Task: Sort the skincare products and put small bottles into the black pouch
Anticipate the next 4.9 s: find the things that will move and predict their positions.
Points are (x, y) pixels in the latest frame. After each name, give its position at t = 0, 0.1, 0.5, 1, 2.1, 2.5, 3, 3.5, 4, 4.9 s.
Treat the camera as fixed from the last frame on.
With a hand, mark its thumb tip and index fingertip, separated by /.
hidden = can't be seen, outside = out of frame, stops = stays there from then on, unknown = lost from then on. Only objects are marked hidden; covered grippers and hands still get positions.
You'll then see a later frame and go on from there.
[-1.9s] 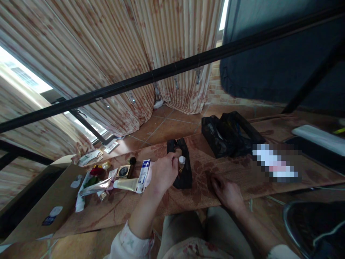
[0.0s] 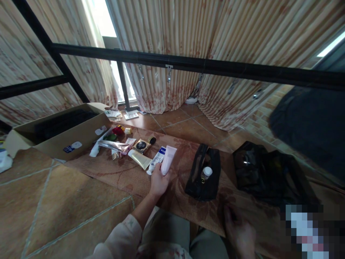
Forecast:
pink tube with silver cap: (168, 160) (167, 160) (168, 159) (170, 160) (170, 160) (171, 160) (173, 161) stops

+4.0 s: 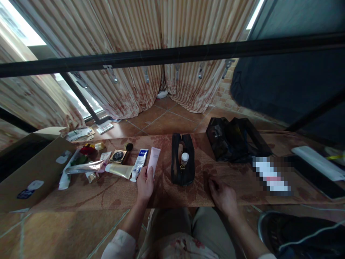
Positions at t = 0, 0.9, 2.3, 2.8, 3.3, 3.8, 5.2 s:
pink tube with silver cap: (154, 160) (154, 161) (156, 163) (156, 162) (157, 165) (157, 165) (159, 169)
left hand: (151, 168)/(153, 170) (152, 168)/(153, 169) (154, 169)/(154, 168) (154, 169)/(154, 169) (151, 170)/(147, 166) (147, 173)/(146, 167) (152, 182)/(151, 176)

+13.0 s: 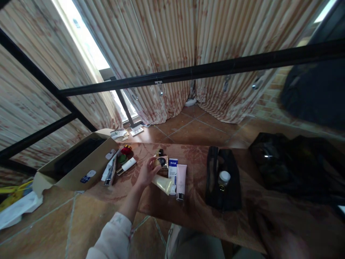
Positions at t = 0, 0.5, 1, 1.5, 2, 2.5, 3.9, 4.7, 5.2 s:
small cream jar with yellow lid: (157, 163) (156, 164) (157, 164) (159, 166) (196, 189) (199, 194) (204, 205) (201, 206) (200, 202)
left hand: (160, 166)/(158, 159) (160, 177)/(148, 167) (158, 173)/(149, 164) (166, 168)/(161, 162) (199, 187)/(198, 184) (203, 190)/(206, 188) (208, 206)/(203, 203) (206, 205)/(200, 203) (205, 203)/(201, 199)
right hand: (261, 226)/(256, 213) (261, 225)/(255, 214) (261, 221)/(256, 213) (260, 216)/(257, 211) (261, 215)/(256, 210) (262, 215)/(257, 209) (260, 219)/(257, 212) stops

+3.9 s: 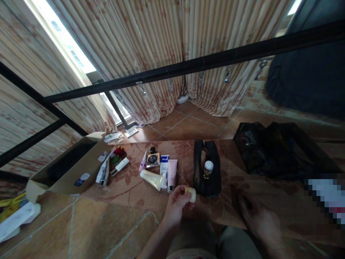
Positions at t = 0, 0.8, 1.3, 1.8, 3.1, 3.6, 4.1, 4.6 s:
small cream jar with yellow lid: (190, 194) (189, 196) (187, 192) (185, 181) hidden (209, 160) stops
left hand: (192, 193)/(189, 192) (191, 193)/(187, 193) (190, 191)/(187, 189) (190, 185)/(185, 177) (209, 156)/(207, 160) (183, 167)/(187, 159) (160, 186)/(158, 176) (162, 185)/(161, 178)

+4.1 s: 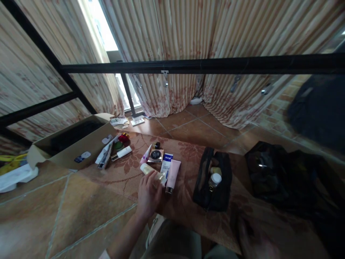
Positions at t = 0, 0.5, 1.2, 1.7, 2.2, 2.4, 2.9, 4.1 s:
white and blue tube: (165, 167) (165, 167) (165, 167) (166, 170) (177, 166) (172, 169) (159, 168) (159, 167)
pale gold tube with white cap: (151, 173) (151, 174) (148, 177) (143, 183) stops
left hand: (160, 184)/(159, 173) (161, 183)/(161, 176) (167, 182)/(164, 183) (160, 184)/(159, 185) (169, 186)/(169, 184) (176, 193)/(176, 187) (165, 181)/(166, 184) (174, 196)/(175, 187)

